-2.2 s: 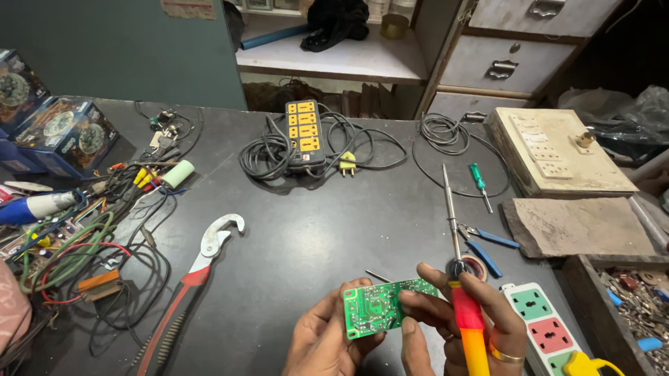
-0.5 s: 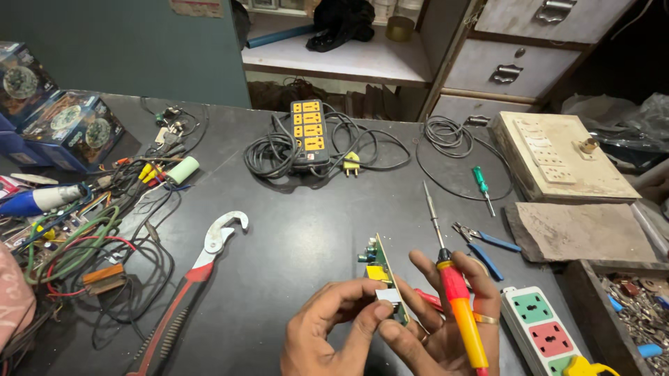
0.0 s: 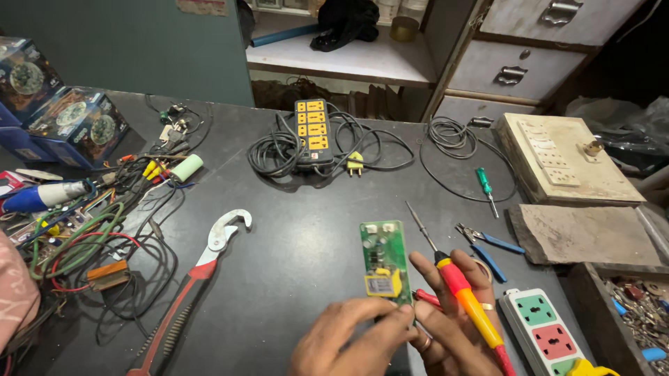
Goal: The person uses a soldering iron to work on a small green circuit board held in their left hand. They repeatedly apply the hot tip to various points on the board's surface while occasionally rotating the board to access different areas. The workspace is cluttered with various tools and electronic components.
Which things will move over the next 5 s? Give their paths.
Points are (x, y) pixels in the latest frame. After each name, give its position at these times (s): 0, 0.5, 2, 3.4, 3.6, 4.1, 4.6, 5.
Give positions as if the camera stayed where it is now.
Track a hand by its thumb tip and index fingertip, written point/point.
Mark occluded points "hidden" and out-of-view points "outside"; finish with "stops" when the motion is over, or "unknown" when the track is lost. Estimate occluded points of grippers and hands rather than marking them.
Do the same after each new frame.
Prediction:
small green circuit board: (386, 267) (402, 275) (385, 267) (343, 291) (346, 290) (348, 300) (344, 298) (340, 297)
red and yellow soldering iron: (453, 277) (451, 279) (460, 279) (445, 327) (457, 307) (465, 300) (456, 292) (458, 309)
left hand: (411, 335)/(410, 315) (410, 344)/(415, 333) (390, 322)/(384, 297) (312, 291)/(328, 291) (315, 289)/(330, 291) (314, 289)/(336, 295) (314, 287)/(336, 297) (314, 287)/(330, 297)
right hand: (426, 312)/(457, 256) (429, 314)/(454, 261) (422, 309)/(463, 258) (452, 318)/(454, 319) (466, 311)/(460, 305) (475, 297)/(469, 284) (450, 295)/(458, 292) (456, 303)/(459, 296)

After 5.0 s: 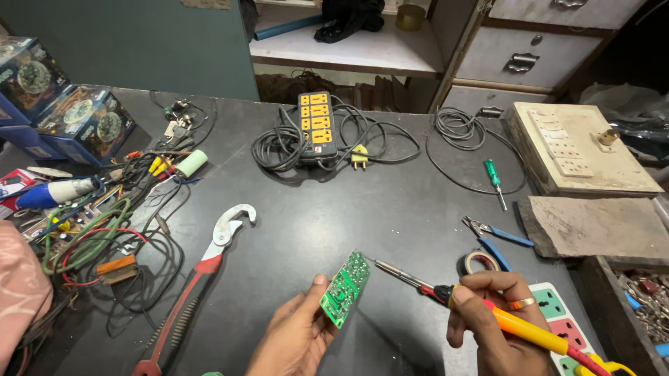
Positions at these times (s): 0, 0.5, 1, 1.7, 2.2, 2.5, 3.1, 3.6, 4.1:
small green circuit board: (345, 289) (344, 287) (342, 282) (343, 285) (332, 279) stops
red and yellow soldering iron: (465, 302) (455, 322) (482, 310) (469, 308) (426, 332) (419, 334) (405, 351) (427, 334) (412, 348)
left hand: (319, 280)/(335, 289) (318, 282)/(334, 288) (335, 277)/(341, 282) (319, 273)/(337, 279) (300, 275)/(321, 282) stops
right hand: (463, 296)/(466, 289) (454, 307)/(460, 313) (488, 297)/(487, 300) (476, 303)/(476, 306) (416, 323)/(426, 319) (409, 327)/(418, 319) (393, 337)/(405, 331) (404, 319)/(411, 308) (397, 338)/(412, 327)

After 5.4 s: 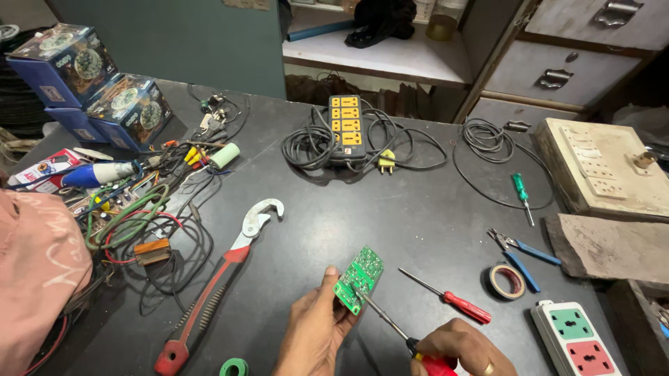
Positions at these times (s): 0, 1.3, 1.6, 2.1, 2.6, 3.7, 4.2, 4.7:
red and yellow soldering iron: (429, 359) (482, 332) (472, 332) (458, 330) (455, 332) stops
right hand: (415, 352)/(429, 346) (478, 311)/(480, 333) (471, 315)/(473, 340) (464, 308)/(454, 331) (456, 309)/(453, 335) (458, 307)/(446, 330) stops

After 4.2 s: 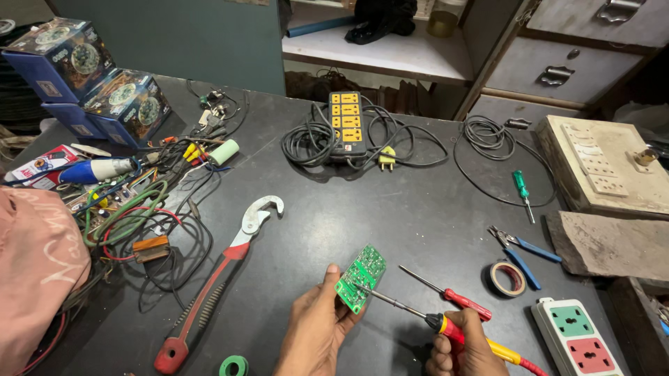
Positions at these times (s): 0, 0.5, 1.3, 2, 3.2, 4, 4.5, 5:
red and yellow soldering iron: (452, 329) (452, 330) (449, 329) (446, 337) (445, 341) (462, 344) (451, 343) (449, 341)
right hand: (456, 307)/(446, 329) (460, 306)/(443, 326) (457, 306)/(440, 326) (446, 313)/(441, 348) (450, 324)/(448, 339) (471, 324)/(472, 341) (460, 324)/(460, 340) (459, 321)/(455, 337)

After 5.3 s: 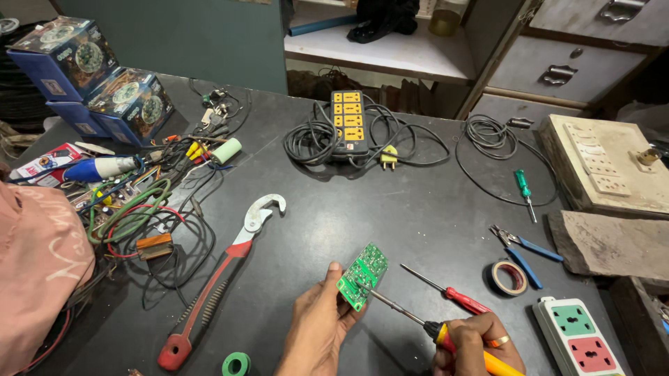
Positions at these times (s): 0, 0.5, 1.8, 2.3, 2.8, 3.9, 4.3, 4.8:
red and yellow soldering iron: (451, 339) (447, 346) (443, 359) (442, 358) (459, 347) (443, 353) stops
right hand: (458, 321)/(460, 338) (455, 326)/(458, 342) (446, 337)/(450, 358) (449, 337)/(455, 360) (461, 329)/(464, 340) (446, 331)/(453, 347) stops

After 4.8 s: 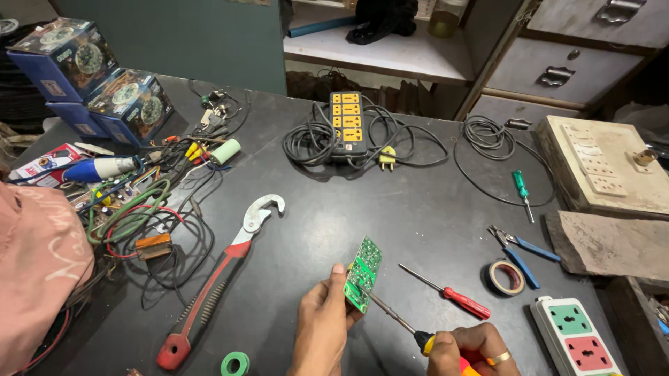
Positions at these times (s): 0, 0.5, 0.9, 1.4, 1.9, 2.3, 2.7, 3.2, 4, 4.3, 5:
red and yellow soldering iron: (441, 353) (435, 356) (436, 354) (438, 354) (441, 352) (440, 350) (441, 350) (440, 350) (432, 358) (428, 359) (417, 366)
right hand: (443, 329)/(451, 348) (438, 334)/(445, 353) (439, 336)/(447, 353) (439, 335)/(447, 353) (446, 328)/(452, 345) (445, 329)/(450, 345) (446, 330)/(451, 345) (445, 330)/(451, 347) (438, 332)/(445, 356) (437, 331)/(438, 354) (411, 357)/(415, 353)

